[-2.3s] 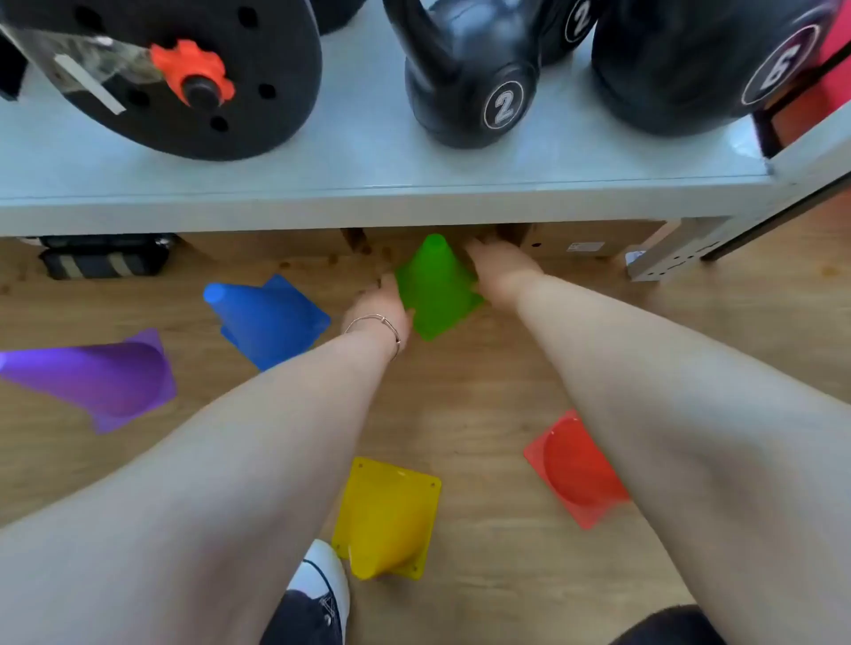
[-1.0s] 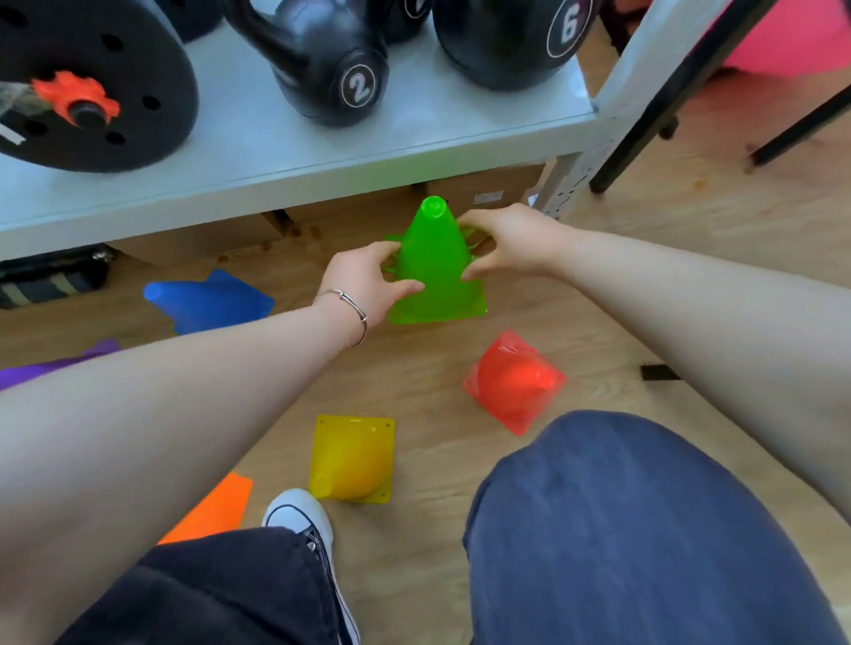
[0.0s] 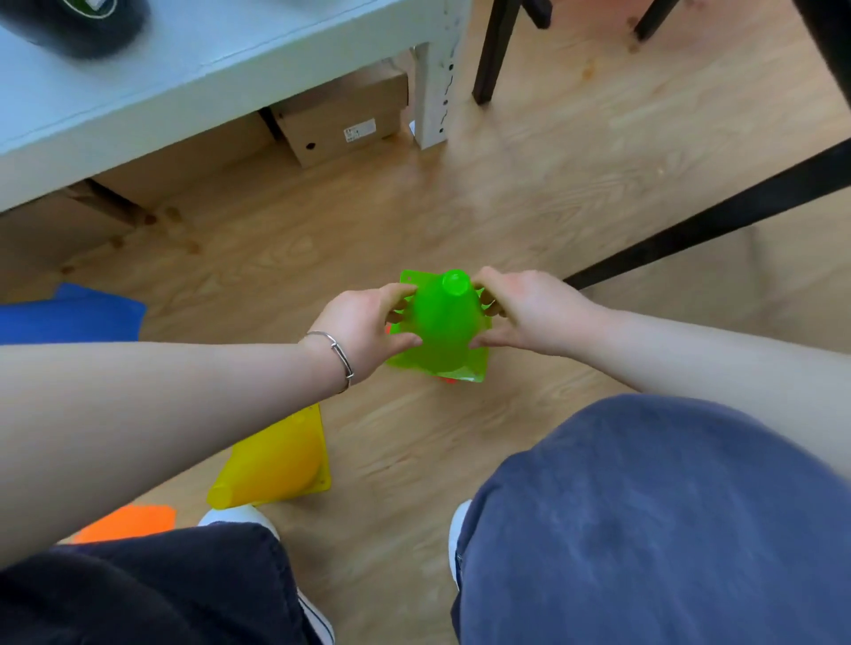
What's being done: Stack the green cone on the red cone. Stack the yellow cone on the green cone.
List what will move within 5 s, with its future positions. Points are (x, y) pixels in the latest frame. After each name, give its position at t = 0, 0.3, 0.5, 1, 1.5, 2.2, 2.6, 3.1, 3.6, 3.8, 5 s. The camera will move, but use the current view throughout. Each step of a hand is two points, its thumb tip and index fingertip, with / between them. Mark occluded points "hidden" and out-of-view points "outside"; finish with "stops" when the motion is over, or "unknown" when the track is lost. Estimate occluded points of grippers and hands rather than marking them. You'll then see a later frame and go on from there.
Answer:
green cone: (444, 323) (443, 327) (439, 318) (408, 300) (328, 273) (312, 269) (308, 268) (288, 295) stops
yellow cone: (277, 461) (277, 461) (277, 461) (277, 461) (277, 461) (277, 461) (277, 461) (277, 461) (277, 461) (277, 461) (264, 422)
left hand: (420, 341)/(413, 287) (416, 338)/(421, 289) (412, 331)/(419, 283) (391, 322)/(381, 277) (321, 301)/(300, 260) (314, 295)/(287, 261) (312, 293)/(282, 262) (258, 272)/(217, 227) (121, 327)/(50, 287) (141, 424)/(84, 397) (254, 458)/(220, 435)
right hand: (471, 348)/(482, 291) (458, 351)/(479, 306) (453, 345)/(475, 304) (432, 320)/(436, 271) (354, 289)/(353, 240) (341, 282)/(331, 231) (342, 279)/(329, 231) (337, 208)/(312, 168) (234, 261)/(177, 213) (226, 322)/(159, 300) (280, 412)/(247, 383)

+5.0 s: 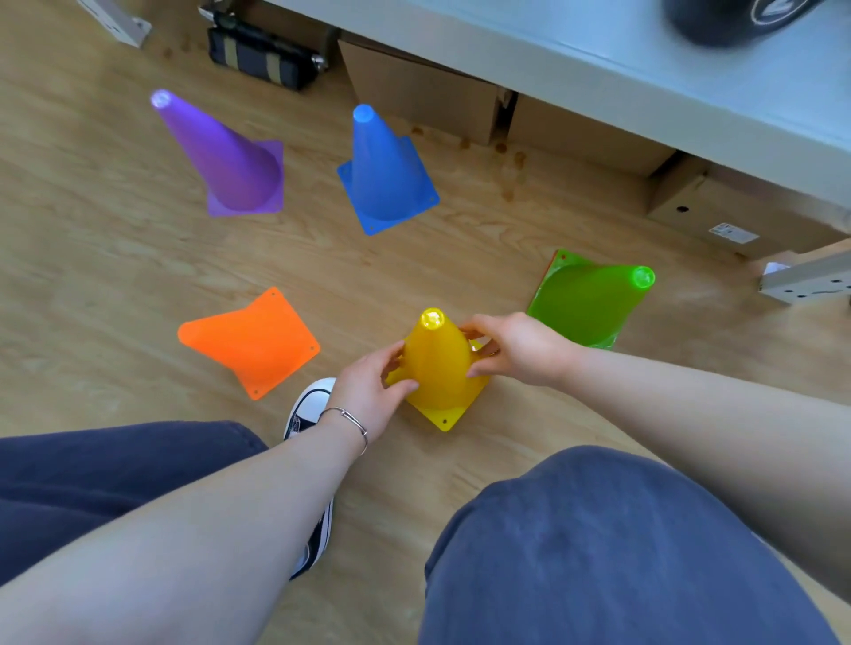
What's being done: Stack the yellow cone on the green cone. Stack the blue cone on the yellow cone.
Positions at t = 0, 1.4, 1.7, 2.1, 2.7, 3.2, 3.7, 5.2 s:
yellow cone: (437, 364) (633, 243) (628, 273) (594, 295) (581, 306) (566, 333) stops
blue cone: (383, 176) (383, 176) (383, 176) (383, 176) (383, 176) (383, 176) (383, 176) (417, 233)
left hand: (415, 385)/(405, 342) (598, 255)/(621, 175) (602, 282)/(620, 214) (578, 301)/(591, 254) (569, 308)/(577, 265) (537, 252)/(534, 199) (426, 212)/(393, 142) (387, 252)/(385, 218)
right hand: (468, 377)/(460, 329) (675, 271)/(710, 186) (666, 298)/(700, 233) (626, 313)/(651, 268) (610, 326)/(631, 289) (655, 239)/(684, 205) (523, 211)/(541, 154) (437, 255)/(432, 198)

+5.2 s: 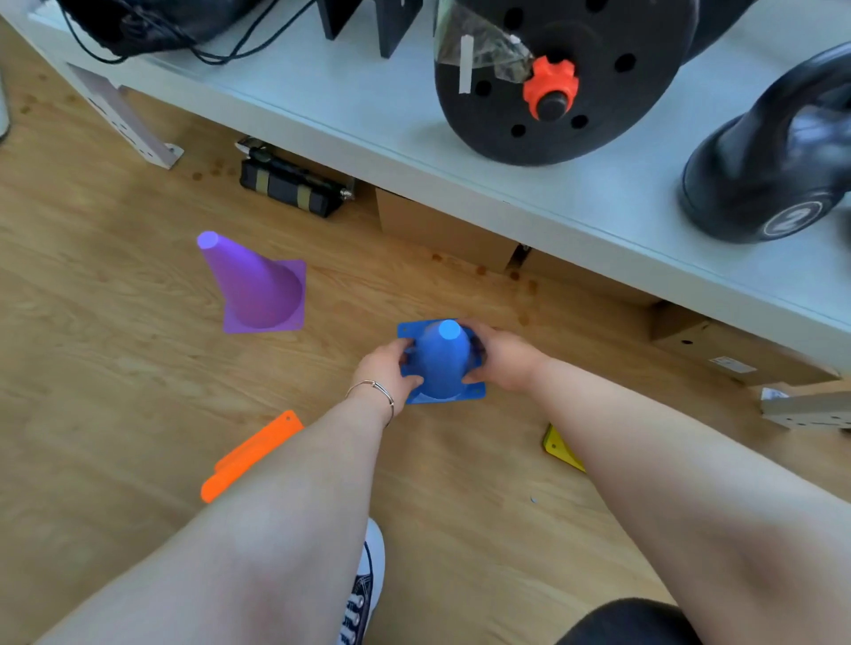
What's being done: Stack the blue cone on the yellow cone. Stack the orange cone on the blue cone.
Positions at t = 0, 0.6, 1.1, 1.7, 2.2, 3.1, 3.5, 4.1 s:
blue cone: (441, 358) (516, 354) (683, 395) (644, 436) (626, 441) (616, 456) stops
left hand: (416, 379)/(411, 343) (480, 367)/(475, 318) (631, 399)/(627, 340) (606, 439)/(606, 395) (588, 443)/(585, 404) (553, 377)/(544, 303) (431, 365)/(398, 296) (179, 416)/(104, 371)
right hand: (465, 383)/(457, 325) (542, 379)/(542, 319) (710, 428)/(720, 352) (657, 463)/(671, 409) (630, 469)/(647, 421) (659, 374)/(692, 336) (537, 361)/(552, 311) (347, 380)/(340, 311)

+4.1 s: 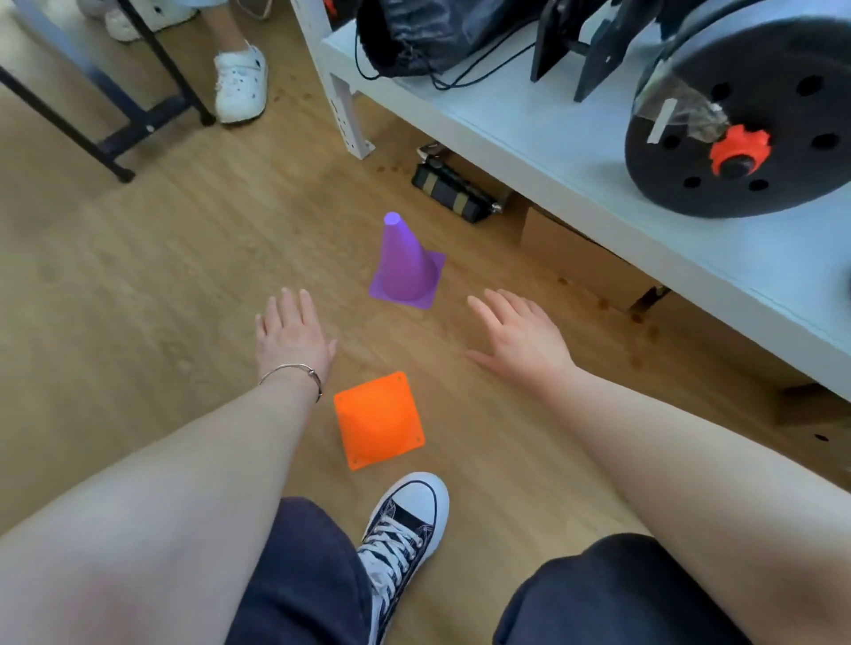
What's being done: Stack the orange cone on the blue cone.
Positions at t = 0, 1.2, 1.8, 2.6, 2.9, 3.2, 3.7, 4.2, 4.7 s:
orange cone: (378, 420) (427, 388) (647, 388) (833, 454) outside (783, 500) (729, 508) (721, 507) (708, 484)
left hand: (335, 343)/(300, 294) (410, 405)/(394, 363) (615, 396)/(609, 343) (772, 439)/(779, 381) (811, 475)/(824, 406) (733, 493)/(754, 437) (691, 502)/(704, 460) (689, 495)/(695, 452) (690, 400)/(688, 347)
right hand: (466, 356)/(475, 300) (448, 406)/(443, 355) (659, 421)/(681, 361) (833, 487)/outside outside (776, 528)/(814, 480) (720, 537)/(753, 494) (737, 535)/(759, 494) (790, 442)/(806, 402)

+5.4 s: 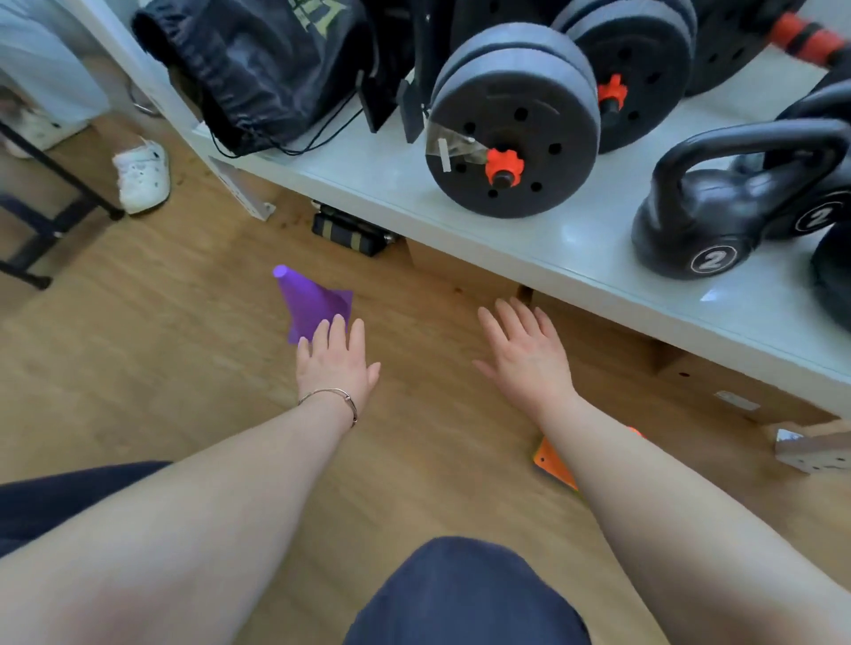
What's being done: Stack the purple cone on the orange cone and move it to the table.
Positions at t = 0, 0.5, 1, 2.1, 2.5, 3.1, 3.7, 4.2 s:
purple cone: (312, 303) (312, 303) (312, 303) (365, 363) (393, 365) (511, 350) (623, 419) (602, 450)
left hand: (375, 356)/(353, 313) (316, 375)/(288, 341) (287, 334)/(265, 298) (349, 389)/(345, 361) (375, 390)/(371, 350) (480, 378)/(483, 322) (587, 439)/(604, 386) (574, 464)/(584, 420)
right hand: (479, 361)/(489, 311) (397, 352)/(402, 302) (331, 333)/(335, 289) (382, 381)/(383, 339) (404, 394)/(410, 347) (521, 392)/(547, 323) (628, 465)/(668, 399) (608, 489)/(638, 441)

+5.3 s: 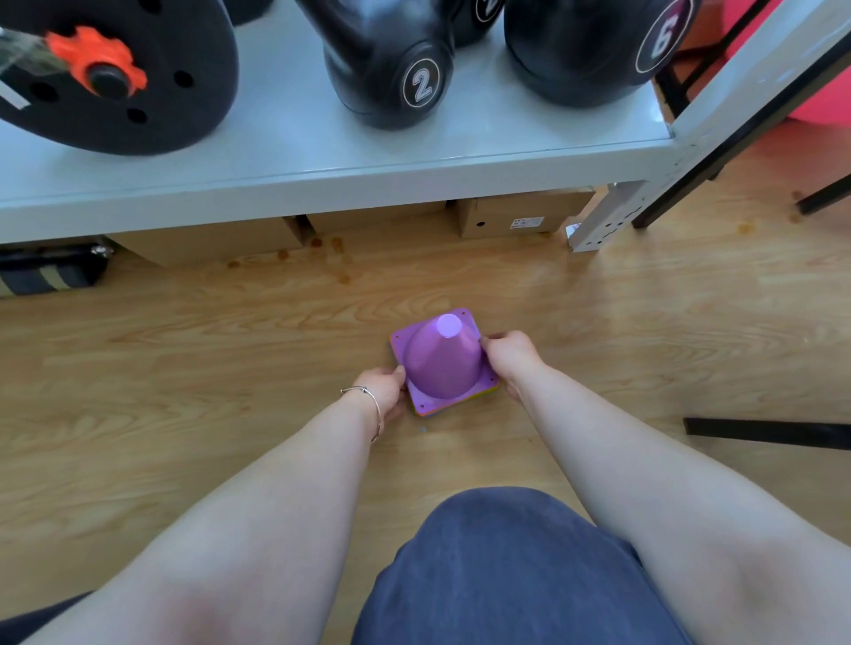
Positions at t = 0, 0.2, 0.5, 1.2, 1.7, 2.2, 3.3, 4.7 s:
orange cone: (449, 390) (451, 397) (447, 419) hidden hidden hidden hidden hidden
left hand: (404, 369)/(412, 375) (399, 363)/(398, 366) (383, 367)/(386, 363) unknown
right hand: (479, 341)/(473, 349) (475, 347)/(467, 349) (488, 360)/(471, 361) unknown

